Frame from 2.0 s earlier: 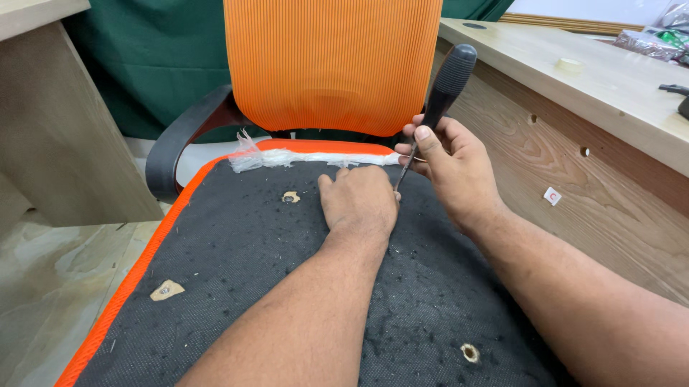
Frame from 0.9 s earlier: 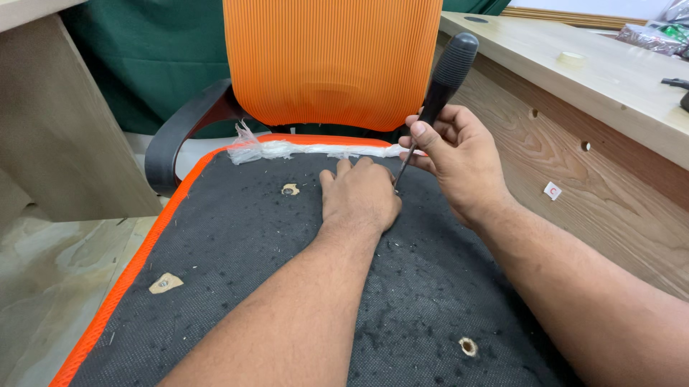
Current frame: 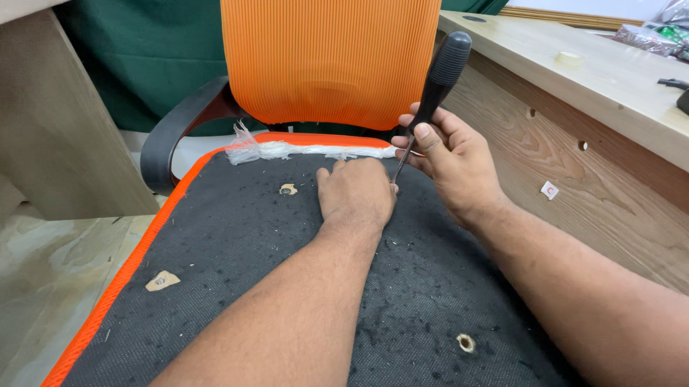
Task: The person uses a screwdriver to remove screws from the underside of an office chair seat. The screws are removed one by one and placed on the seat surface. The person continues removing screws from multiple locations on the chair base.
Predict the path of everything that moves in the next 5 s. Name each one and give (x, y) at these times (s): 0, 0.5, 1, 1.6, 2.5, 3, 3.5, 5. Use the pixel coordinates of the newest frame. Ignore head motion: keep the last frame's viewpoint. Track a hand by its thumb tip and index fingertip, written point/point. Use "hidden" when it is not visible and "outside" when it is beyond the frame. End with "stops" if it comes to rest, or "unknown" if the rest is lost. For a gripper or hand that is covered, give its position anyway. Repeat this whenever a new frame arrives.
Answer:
black-handled screwdriver: (430, 103) (428, 103) (448, 107) (455, 113) (437, 92) (442, 96) (448, 99) (446, 102)
left hand: (395, 192)/(377, 191) (393, 193)/(374, 189) (391, 196)/(374, 194) (383, 196)/(379, 182) (391, 195)/(389, 180) (392, 194)/(394, 181) (407, 188)/(396, 184) (393, 192)/(378, 187)
right hand: (420, 124)/(412, 108) (415, 127)/(417, 116) (429, 123)/(430, 116) (443, 128)/(439, 117) (432, 78)/(423, 104) (438, 79)/(426, 109) (444, 86)/(430, 120) (445, 35)/(457, 64)

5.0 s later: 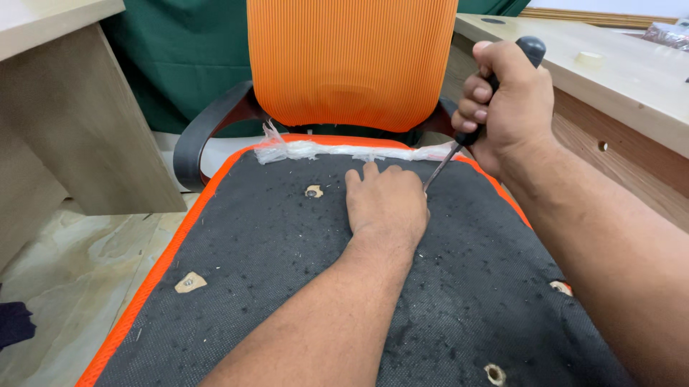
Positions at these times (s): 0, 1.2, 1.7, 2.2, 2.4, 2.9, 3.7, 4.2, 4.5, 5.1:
black-handled screwdriver: (481, 113) (469, 108) (459, 107) (467, 110) (463, 115) (461, 117) (459, 115) (472, 127) (467, 122) (468, 110)
right hand: (482, 44)/(494, 73) (455, 81)/(476, 85) (438, 114)/(441, 109) (458, 125)/(446, 112) (437, 150)/(438, 130) (423, 171)/(415, 161) (421, 173)/(416, 170) (426, 179)/(424, 179) (426, 178)/(424, 175) (458, 117)/(448, 113)

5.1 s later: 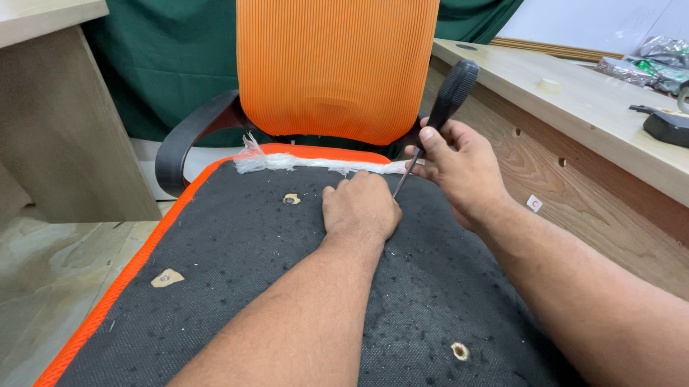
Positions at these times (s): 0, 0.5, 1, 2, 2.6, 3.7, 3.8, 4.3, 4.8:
black-handled screwdriver: (436, 123) (434, 127) (430, 125) (412, 121) (413, 124) (429, 125) (429, 126) (431, 130) (421, 132)
right hand: (427, 128)/(419, 125) (429, 137)/(419, 131) (410, 152)/(410, 143) (394, 147)/(395, 129) (394, 149)/(393, 130) (407, 160)/(402, 149) (407, 161)/(402, 151) (408, 167)/(405, 155) (402, 171)/(397, 169)

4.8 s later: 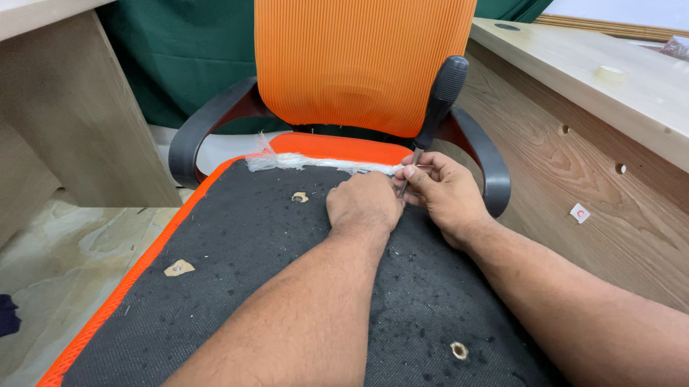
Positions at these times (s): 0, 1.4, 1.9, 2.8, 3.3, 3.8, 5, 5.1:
right hand: (409, 166)/(404, 163) (410, 164)/(407, 160) (413, 165)/(410, 161) (413, 166)/(407, 165) (428, 142)/(423, 135) (415, 141)/(407, 138) (430, 137)/(421, 130) (430, 136)/(421, 128)

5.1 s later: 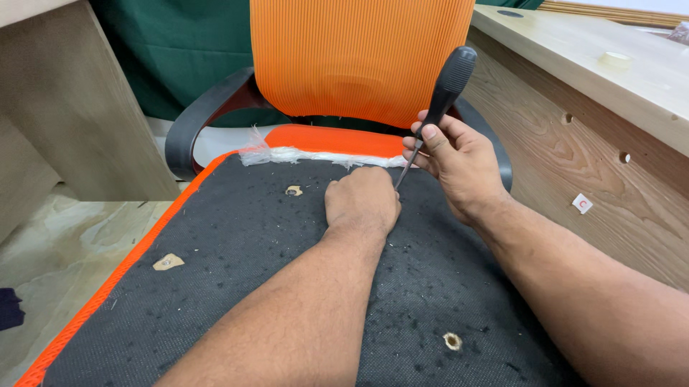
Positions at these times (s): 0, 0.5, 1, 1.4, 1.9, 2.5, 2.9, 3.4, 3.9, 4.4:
black-handled screwdriver: (435, 112) (443, 113) (450, 116) (441, 111) (441, 108) (429, 114) (439, 117) (442, 115) (445, 113) (433, 105)
left hand: (395, 200)/(378, 196) (394, 197)/(376, 199) (405, 210)/(384, 184) (410, 219)/(380, 188) (410, 218)/(380, 186) (410, 220)/(391, 191) (401, 219)/(388, 189) (401, 221)/(390, 193) (402, 220)/(393, 190) (404, 212)/(392, 181)
right hand: (428, 125)/(418, 119) (431, 119)/(437, 111) (443, 128)/(436, 113) (432, 128)/(436, 115) (437, 123)/(436, 110) (406, 154)/(403, 149) (407, 162)/(408, 153) (407, 157)/(407, 149) (412, 156)/(410, 149) (408, 150)/(404, 146)

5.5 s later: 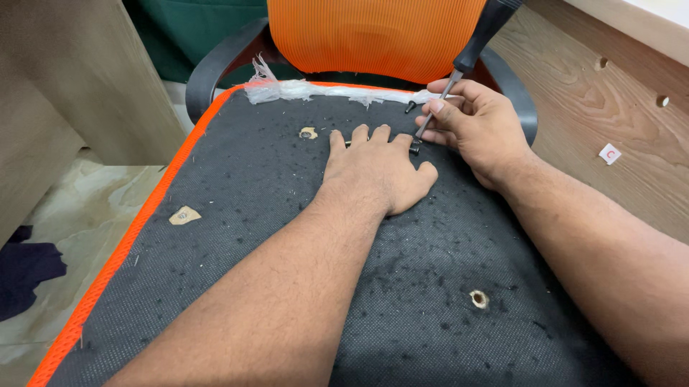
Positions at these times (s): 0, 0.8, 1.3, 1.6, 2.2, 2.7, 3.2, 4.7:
black-handled screwdriver: (468, 58) (455, 55) (462, 45) (457, 37) (458, 37) (465, 33) (464, 43) (466, 57)
left hand: (422, 170)/(405, 138) (429, 142)/(405, 141) (411, 138)/(402, 139) (420, 144)/(400, 146) (416, 151)/(401, 142) (413, 152)/(400, 149) (415, 153)/(409, 145) (406, 160)/(405, 155)
right hand: (433, 101)/(428, 89) (432, 106)/(422, 101) (437, 78)/(432, 76) (443, 55)/(447, 36) (450, 57)/(444, 49) (453, 54)/(449, 45) (459, 60)/(453, 46) (435, 91)/(436, 89)

